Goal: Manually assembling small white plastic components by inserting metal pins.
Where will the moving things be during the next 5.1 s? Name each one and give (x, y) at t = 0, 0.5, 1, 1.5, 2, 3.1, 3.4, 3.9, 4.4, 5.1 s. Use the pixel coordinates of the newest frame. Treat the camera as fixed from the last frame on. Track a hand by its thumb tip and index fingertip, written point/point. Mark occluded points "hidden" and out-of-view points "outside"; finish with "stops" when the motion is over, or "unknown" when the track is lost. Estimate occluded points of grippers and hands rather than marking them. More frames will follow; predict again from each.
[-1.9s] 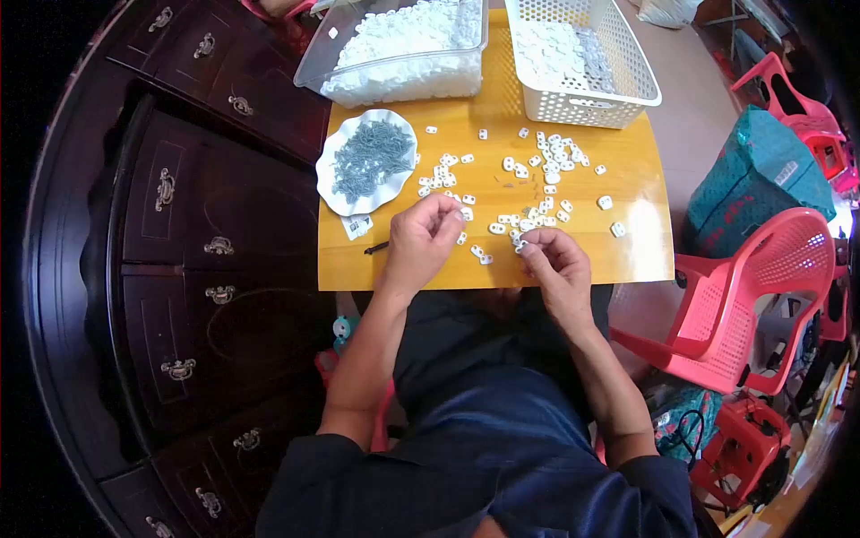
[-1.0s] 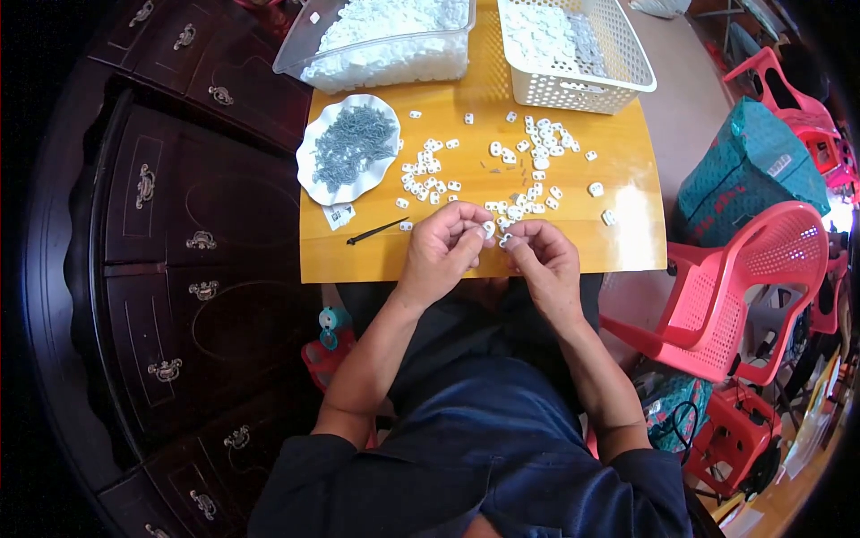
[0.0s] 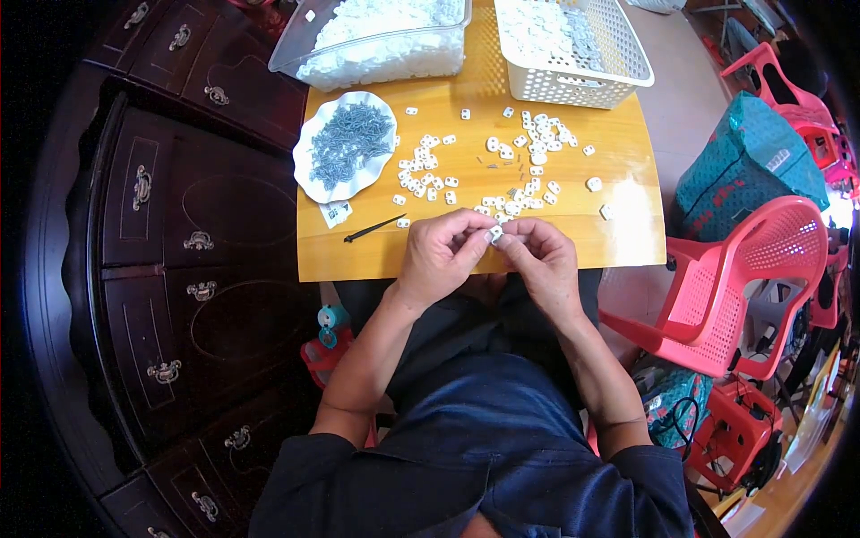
small white plastic piece with metal pins: (497, 235) (497, 240) (496, 242) (495, 244) (494, 242) (607, 200) stops
white two-hole plastic cap: (493, 233) (496, 237) (496, 240) (493, 242) (493, 240) (607, 200) stops
left hand: (486, 235)/(491, 226) (499, 249)/(504, 215) (498, 251)/(502, 226) (499, 248)/(502, 229) (500, 247)/(499, 229) (522, 171)/(518, 175) (517, 164)/(510, 166) (470, 193)/(470, 191) (488, 207)/(494, 201) (502, 223)/(509, 218)
right hand: (503, 237)/(501, 232) (508, 235)/(501, 232) (510, 232)/(497, 242) (507, 236)/(497, 244) (510, 233)/(499, 242) (616, 205)/(622, 209) (584, 191)/(590, 187) (556, 184)/(565, 180) (549, 209)/(551, 208) (527, 233)/(519, 227)

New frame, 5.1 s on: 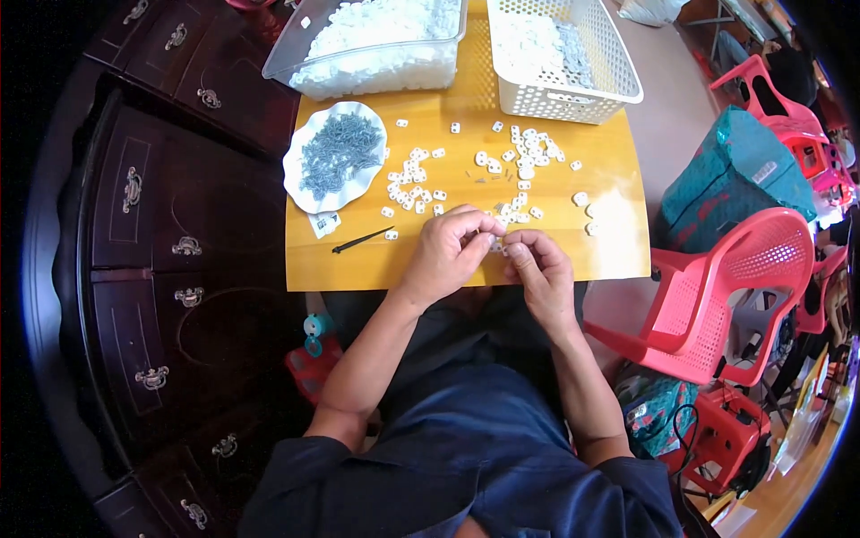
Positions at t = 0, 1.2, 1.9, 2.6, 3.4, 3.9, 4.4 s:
small white plastic insert: (499, 243) (502, 251) (501, 252) (500, 255) (527, 241) stops
left hand: (489, 237)/(495, 232) (493, 240)/(500, 223) (493, 241)/(499, 222) (495, 246)/(503, 229) (481, 244)/(489, 226) (487, 248)/(488, 235) (470, 233)/(472, 226)
right hand: (513, 247)/(506, 241) (509, 249)/(516, 246) (506, 251)/(515, 248) (504, 252)/(517, 252) (534, 238)/(546, 237) stops

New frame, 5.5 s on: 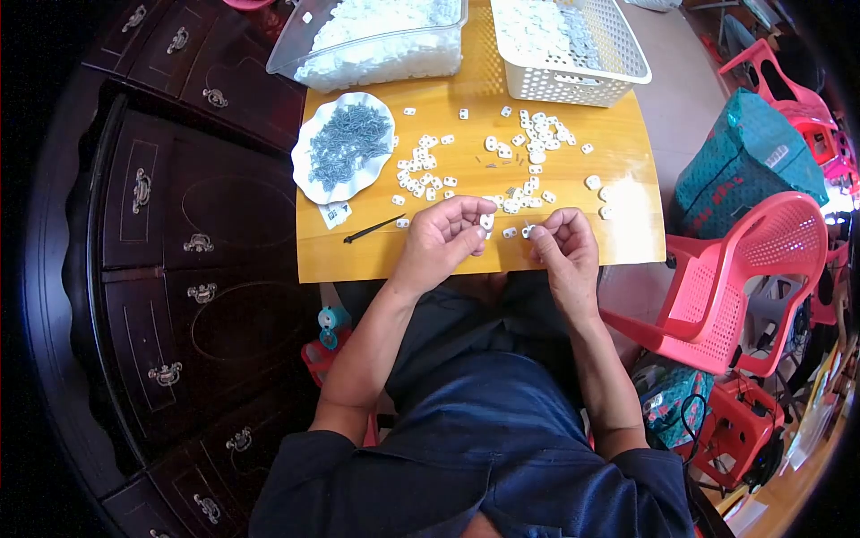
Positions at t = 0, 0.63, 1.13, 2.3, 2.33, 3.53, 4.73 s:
small white plastic insert: (528, 231) (512, 243) (504, 249) stops
white two-hole plastic cap: (486, 222) (486, 227) (491, 230) (497, 232) (497, 232) (504, 244) (506, 247)
left hand: (481, 222)/(492, 211) (482, 223)/(487, 214) (482, 225)/(493, 217) (490, 229)/(499, 221) (490, 229)/(499, 221) (501, 242)/(505, 232) (507, 261)/(514, 233)
right hand: (536, 229)/(548, 227) (518, 241)/(530, 236) (509, 246)/(520, 242) (511, 245)/(522, 242) (511, 245)/(522, 242) (512, 245)/(523, 242) (520, 236)/(526, 233)

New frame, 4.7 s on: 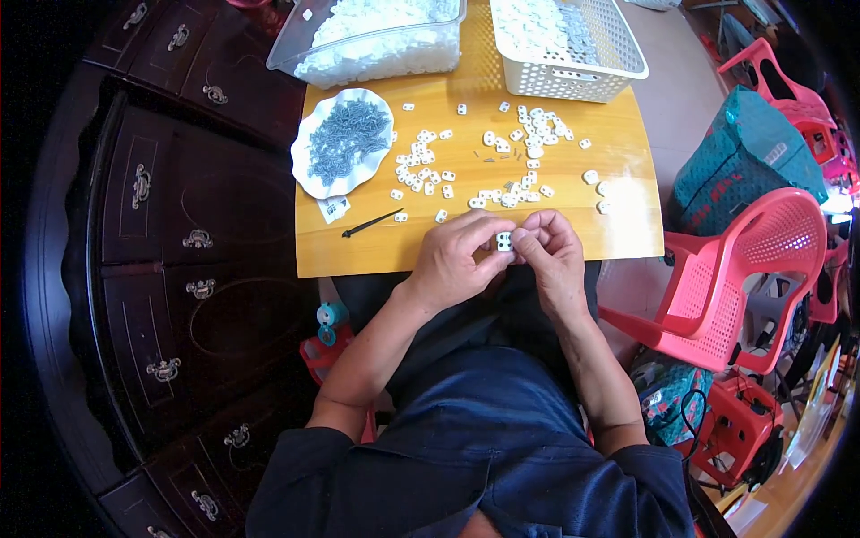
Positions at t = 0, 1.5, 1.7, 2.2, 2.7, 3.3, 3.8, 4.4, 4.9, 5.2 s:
small white plastic insert: (504, 243) (505, 243) (509, 240) (510, 240) (588, 207) stops
white two-hole plastic cap: (504, 241) (505, 241) (509, 238) (510, 238) (588, 207) stops
left hand: (506, 255)/(512, 227) (510, 250)/(512, 231) (512, 247)/(514, 229) (512, 248)/(516, 227) (510, 213)/(511, 197) (517, 235)/(521, 227) (486, 208)/(485, 207) (418, 177)/(415, 176) (463, 183)/(461, 177) (502, 187)/(501, 181)
right hand: (518, 229)/(525, 226) (518, 236)/(527, 235) (522, 235)/(531, 233) (524, 234)/(531, 233) (594, 205)/(599, 201) (531, 236)/(532, 228) (538, 232)/(538, 230) stops

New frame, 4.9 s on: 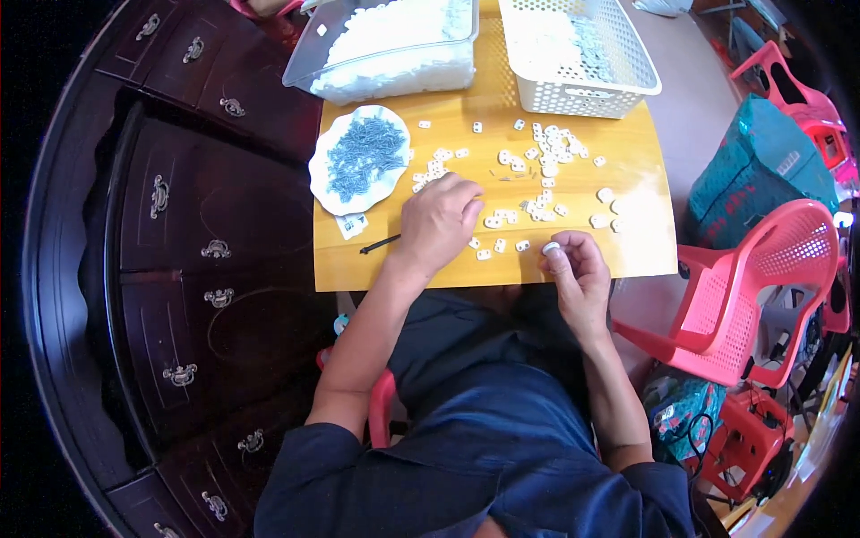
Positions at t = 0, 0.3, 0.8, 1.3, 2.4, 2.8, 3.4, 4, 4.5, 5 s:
white two-hole plastic cap: (551, 247) (549, 248) (548, 246) (546, 246) (553, 251) (547, 255) (539, 260) hidden hidden (553, 247)
left hand: (478, 202)/(476, 196) (516, 205)/(516, 199) (527, 215)/(526, 212) (522, 213)/(523, 207) (526, 222)/(519, 217) (526, 265)/(521, 259) (510, 266)/(510, 262) (489, 261)/(487, 260) (479, 262)/(479, 261) (496, 276)/(496, 273)
right hand: (553, 250)/(554, 242) (551, 250)/(552, 243) (549, 249)/(550, 242) (547, 247)/(549, 240) (553, 248)/(549, 245) (541, 259)/(534, 269) (540, 259)/(538, 266) (544, 247)/(545, 233) (513, 251)/(518, 242) (536, 265)/(537, 261)

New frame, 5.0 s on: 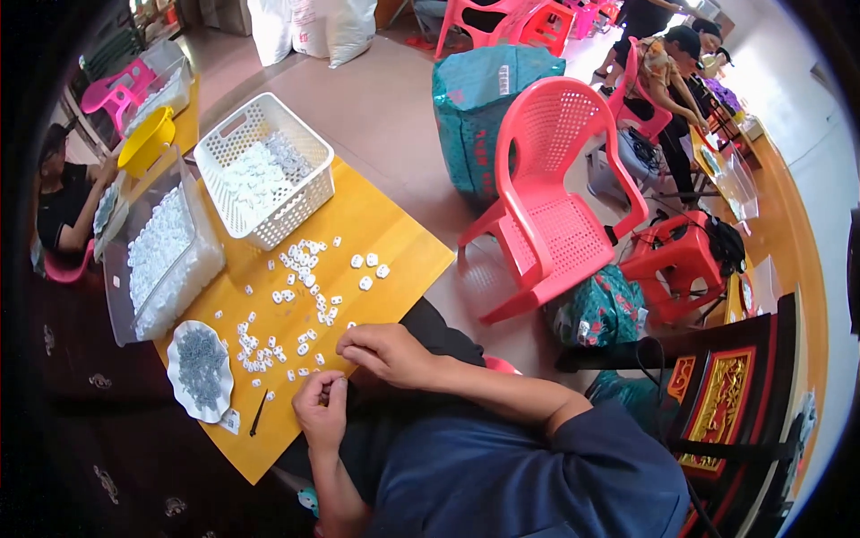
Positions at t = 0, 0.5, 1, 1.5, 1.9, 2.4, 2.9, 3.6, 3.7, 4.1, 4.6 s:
small white plastic insert: hidden hidden hidden hidden hidden (357, 364) (356, 364) (366, 364) (370, 358) (384, 330) (380, 333)
left hand: (340, 380)/(339, 378) (354, 379)/(354, 376) (359, 382)/(358, 381) (349, 381)/(347, 382) (335, 386)/(333, 390) (343, 368)/(341, 367) (346, 368)/(345, 368) (358, 366)/(357, 364) (358, 360)/(355, 355) (359, 334)/(350, 322) (351, 333)/(346, 326)
right hand: (347, 353)/(347, 350) (368, 369)/(364, 366) (369, 380)/(371, 383) (359, 376)/(361, 383) (348, 379)/(348, 382) (361, 360)/(357, 357) (360, 362)/(356, 352) (369, 362)/(371, 349) (375, 354)/(377, 341) (388, 329)/(391, 315) (384, 330)/(386, 318)

